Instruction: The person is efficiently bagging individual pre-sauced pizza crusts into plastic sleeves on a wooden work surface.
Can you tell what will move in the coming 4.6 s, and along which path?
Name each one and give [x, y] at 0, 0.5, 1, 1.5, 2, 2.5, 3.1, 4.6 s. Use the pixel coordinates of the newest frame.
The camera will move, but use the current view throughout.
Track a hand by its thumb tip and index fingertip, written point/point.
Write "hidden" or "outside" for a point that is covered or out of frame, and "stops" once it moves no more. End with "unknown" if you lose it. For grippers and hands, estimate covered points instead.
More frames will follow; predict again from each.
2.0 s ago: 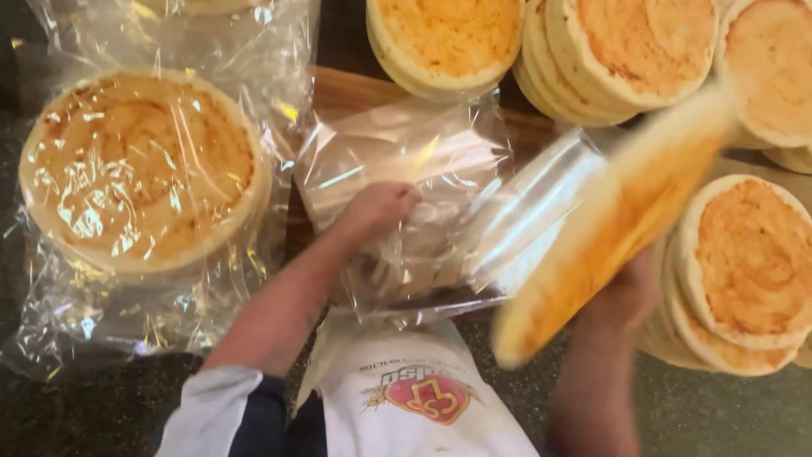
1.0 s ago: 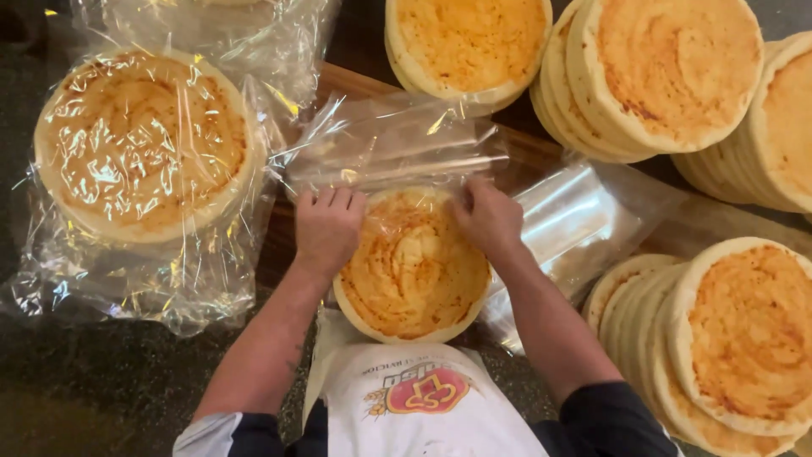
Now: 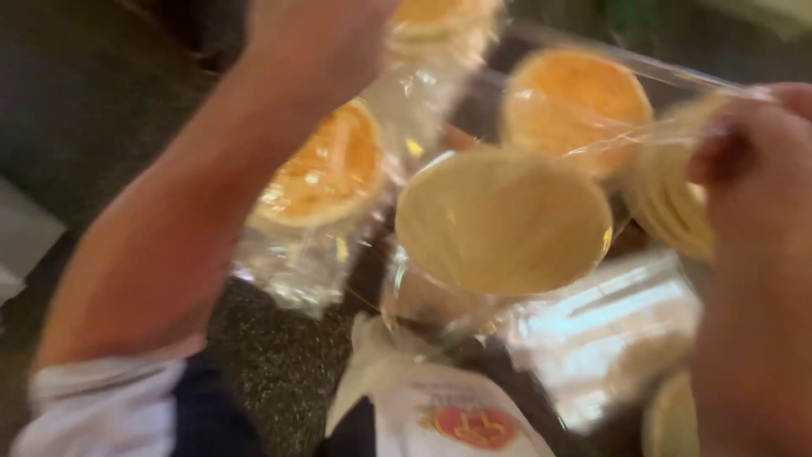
sauced pizza crust: [502, 222] [287, 98] [319, 141] stops
clear plastic sleeve: [520, 171] [297, 145] [317, 182] [296, 170] stops
clear plastic sleeve: hidden hidden hidden [486, 233] [496, 238] [497, 249] [501, 247] [523, 177]
left hand: [334, 43]/[326, 62] [100, 143]/[115, 139] [258, 168]/[239, 120] [496, 321]/[505, 296] [539, 331]/[539, 312] [546, 331]/[546, 317] [558, 312]/[560, 310] [407, 212]/[403, 201]
right hand: [749, 127]/[745, 135] [401, 252]/[395, 245] [417, 208]/[426, 189] [527, 253]/[543, 228] [552, 326]/[535, 326] [557, 312]/[562, 326] [572, 324]/[592, 331] [574, 289]/[584, 282]

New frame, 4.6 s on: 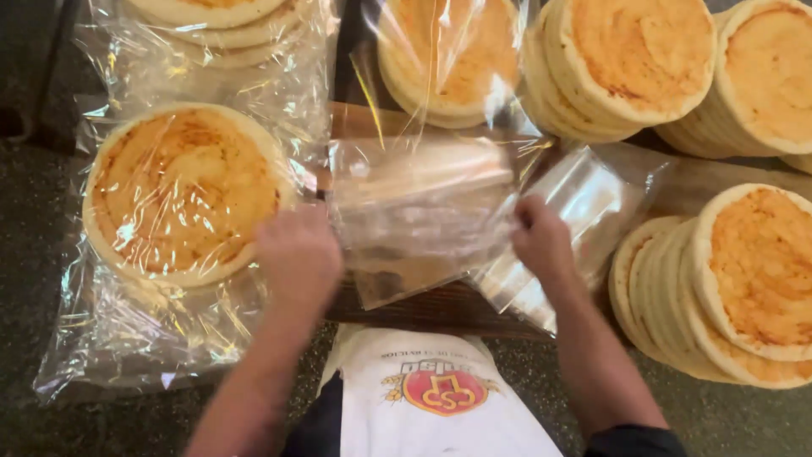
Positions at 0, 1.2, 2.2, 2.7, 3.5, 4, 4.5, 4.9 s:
sauced pizza crust: [450, 44] [450, 43] [438, 279] [432, 267] [78, 147] [189, 186] [183, 182] [179, 175]
clear plastic sleeve: [429, 140] [418, 207] [415, 179] [422, 233] [137, 201] [207, 238] [199, 231] [176, 220]
left hand: [330, 228]/[321, 221] [418, 252]/[420, 247] [422, 245]/[422, 243] [359, 322]/[358, 334] outside [120, 222]/[95, 194] [101, 178]/[94, 160] [346, 274]/[346, 246]
right hand: [515, 222]/[521, 210] [475, 4]/outside [500, 293]/[540, 268] [521, 329]/[523, 330] [359, 283]/[355, 282] [278, 172]/[296, 162] [241, 187]/[283, 148] [454, 240]/[465, 204]

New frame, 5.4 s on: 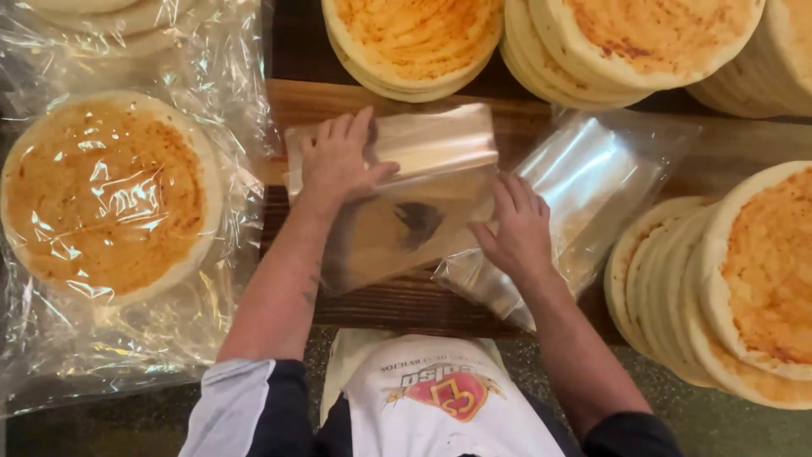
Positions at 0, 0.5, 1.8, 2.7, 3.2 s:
clear plastic sleeve: [393, 197] [377, 183] [382, 215] [389, 209] [395, 210]
left hand: [398, 171]/[370, 117] [350, 179]/[332, 146] [436, 262]/[433, 255] [453, 269]/[450, 259] [453, 270]/[445, 252]
right hand: [468, 229]/[486, 188] [468, 234]/[483, 184] [439, 254]/[440, 259] [462, 242]/[461, 253] [443, 230]/[458, 248]

